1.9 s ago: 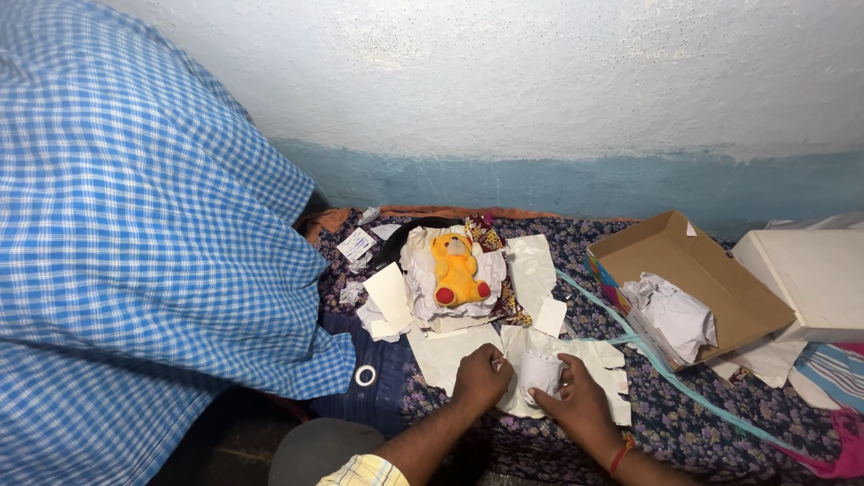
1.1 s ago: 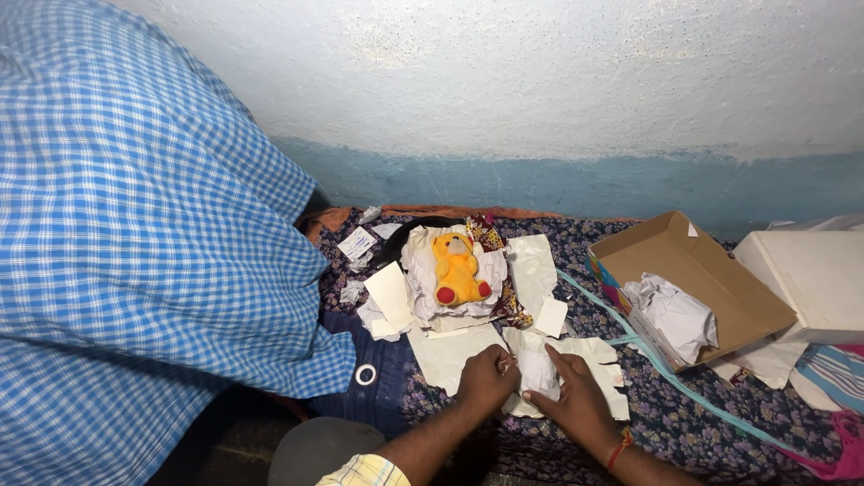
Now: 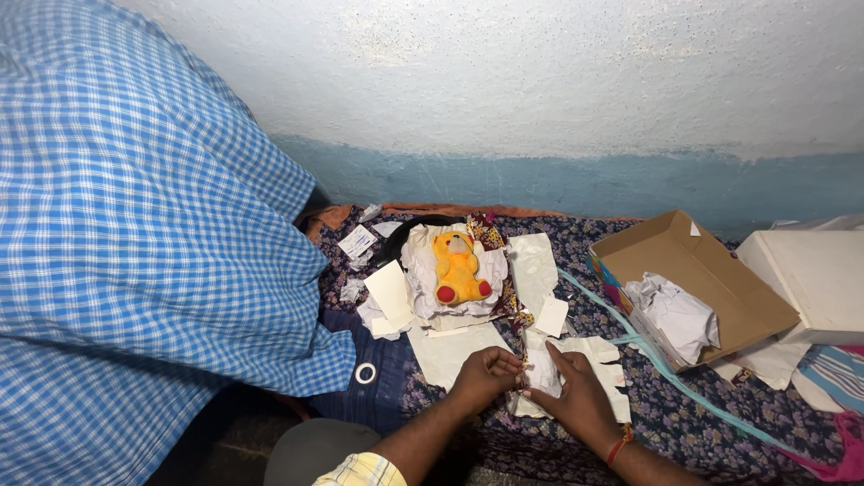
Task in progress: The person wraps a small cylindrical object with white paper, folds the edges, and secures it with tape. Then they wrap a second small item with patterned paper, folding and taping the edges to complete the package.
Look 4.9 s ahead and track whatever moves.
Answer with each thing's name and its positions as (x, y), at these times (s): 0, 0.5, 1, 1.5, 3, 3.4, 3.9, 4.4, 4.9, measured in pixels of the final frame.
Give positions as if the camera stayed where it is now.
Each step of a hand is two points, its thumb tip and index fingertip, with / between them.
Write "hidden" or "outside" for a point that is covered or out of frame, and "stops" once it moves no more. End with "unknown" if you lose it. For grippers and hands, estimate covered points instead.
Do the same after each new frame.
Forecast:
maroon and gold patterned wrapping paper with white backing: (567, 367) (569, 367) (574, 365) (572, 376) (544, 388) (548, 384) stops
left hand: (515, 382)/(517, 367) (529, 389)/(521, 366) (530, 393)/(522, 365) (529, 391)/(518, 368) (543, 382)/(514, 362) (538, 379)/(513, 363) (535, 374)/(511, 361) (533, 370)/(512, 361) (544, 372)/(513, 361)
right hand: (527, 398)/(548, 341) (529, 398)/(550, 337) (536, 402)/(554, 342) (582, 378)/(608, 338) (553, 378)/(546, 365) (547, 409)/(537, 360) (569, 413)/(547, 351) (577, 405)/(547, 368) (573, 408)/(552, 371)

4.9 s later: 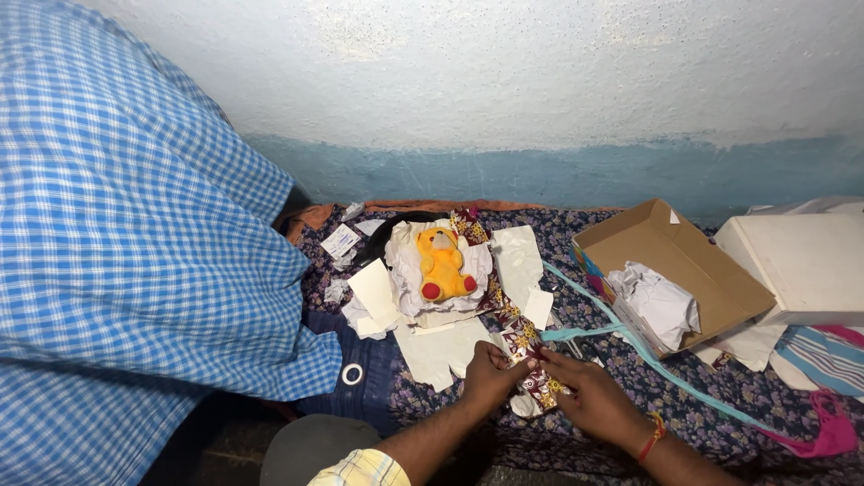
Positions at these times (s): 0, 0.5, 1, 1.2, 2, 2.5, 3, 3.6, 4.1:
left hand: (532, 365)/(501, 355) (532, 371)/(504, 353) (513, 371)/(505, 372) (508, 371)/(504, 370) (521, 368)/(520, 366) (518, 360)/(524, 362) stops
right hand: (561, 400)/(539, 364) (542, 382)/(538, 338) (539, 383)/(525, 347) (539, 384)/(524, 347) (539, 383)/(525, 348) (542, 382)/(530, 345) (540, 361)/(543, 346) stops

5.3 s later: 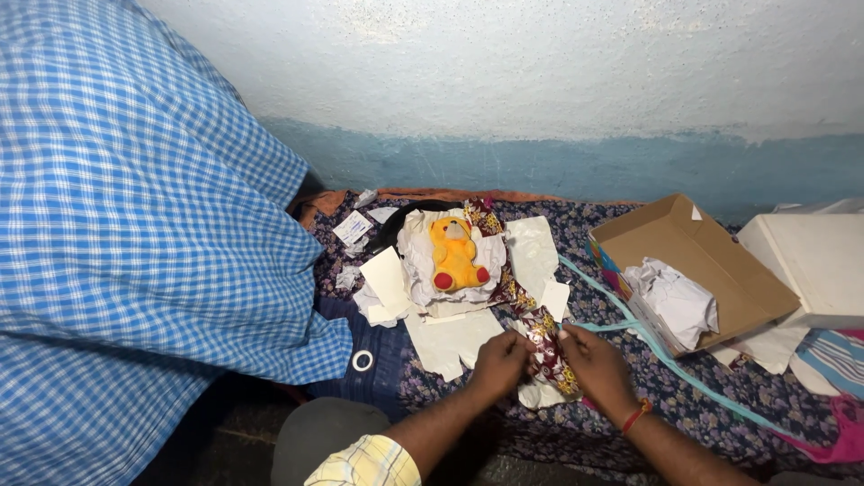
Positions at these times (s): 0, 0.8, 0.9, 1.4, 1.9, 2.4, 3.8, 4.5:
maroon and gold patterned wrapping paper with white backing: (547, 360) (537, 356) (537, 356) (533, 356) (533, 354) stops
left hand: (524, 347)/(533, 352) (509, 382)/(497, 385) (507, 384)/(500, 388) (516, 375)/(510, 380) (528, 373)/(521, 378) (522, 359)/(527, 374) (530, 364)/(532, 379) (530, 366)/(531, 379)
right hand: (564, 343)/(564, 333) (558, 399)/(558, 355) (554, 400)/(550, 357) (543, 403)/(529, 367) (547, 404)/(532, 370) (560, 387)/(541, 369) (542, 372)/(546, 356) (542, 365)/(551, 340)

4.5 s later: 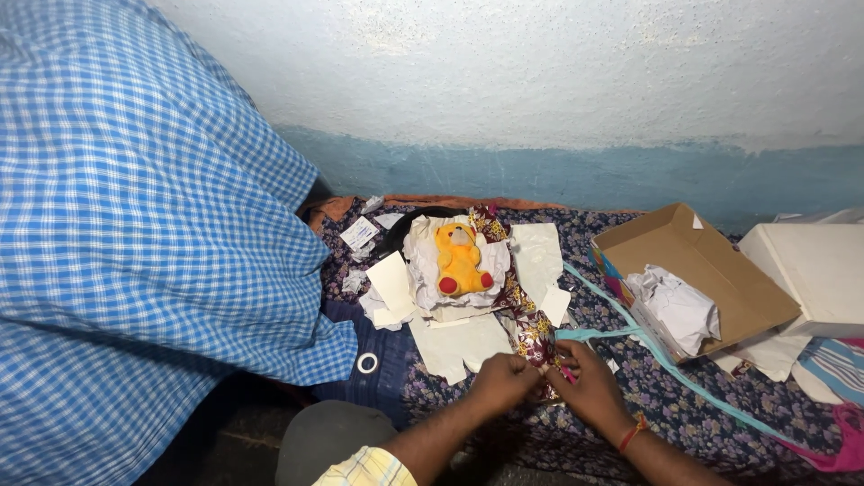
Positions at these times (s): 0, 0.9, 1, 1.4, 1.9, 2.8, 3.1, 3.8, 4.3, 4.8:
maroon and gold patterned wrapping paper with white backing: (537, 354) (546, 351) (549, 351) (550, 352) (545, 354) (548, 356) (549, 353) (556, 357) stops
left hand: (534, 371)/(535, 384) (536, 353)/(520, 328) (540, 357)/(522, 325) (543, 365)/(528, 318) (540, 354)/(524, 311) (543, 363)/(524, 319) (548, 370)/(534, 322) (561, 386)/(549, 331) stops
right hand: (546, 370)/(555, 346) (547, 377)/(565, 330) (550, 377)/(572, 332) (553, 383)/(568, 332) (555, 378)/(561, 337) (572, 362)/(566, 353) (565, 365)/(565, 365) (559, 365)/(571, 334) (567, 371)/(556, 350) (570, 359)/(565, 345)

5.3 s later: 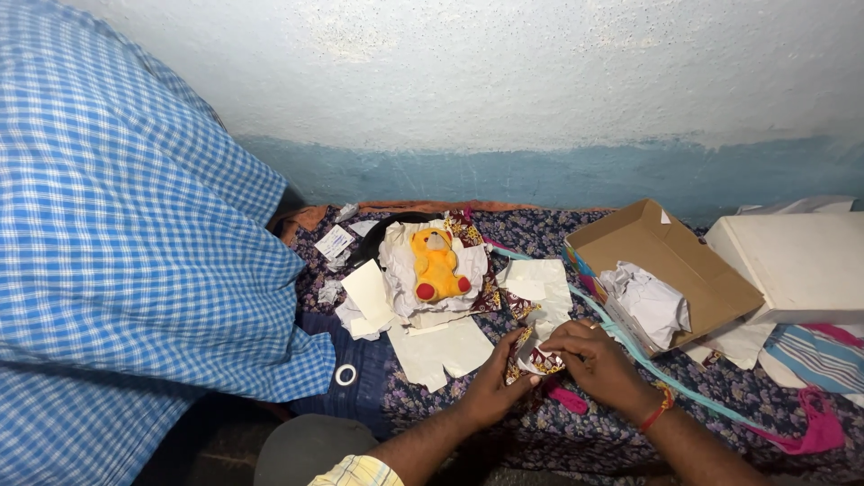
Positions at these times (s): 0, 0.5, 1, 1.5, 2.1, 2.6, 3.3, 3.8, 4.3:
left hand: (537, 377)/(523, 327) (539, 378)/(525, 328) (540, 378)/(521, 322) (533, 360)/(519, 337) (543, 347)/(542, 352) (544, 348)/(542, 351) (545, 348)/(540, 351) stops
right hand: (560, 355)/(543, 349) (555, 366)/(543, 347) (557, 357)/(552, 348) (556, 349)/(548, 346) (559, 351)/(548, 336) (564, 349)/(559, 342) (569, 346)/(559, 322) (565, 350)/(557, 337) (562, 354)/(554, 341)

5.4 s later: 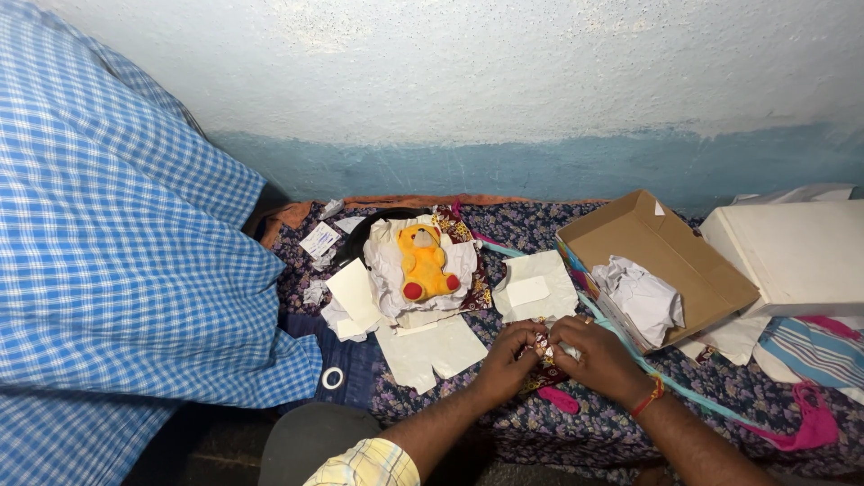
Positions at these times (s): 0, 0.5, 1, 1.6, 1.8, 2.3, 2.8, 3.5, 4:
right hand: (554, 353)/(555, 342) (554, 353)/(555, 342) (553, 352)/(553, 340) (554, 351)/(551, 340) (553, 351)/(552, 341) (554, 351)/(555, 344) (553, 351)/(556, 344) (560, 340)/(556, 336) (567, 328)/(562, 335)

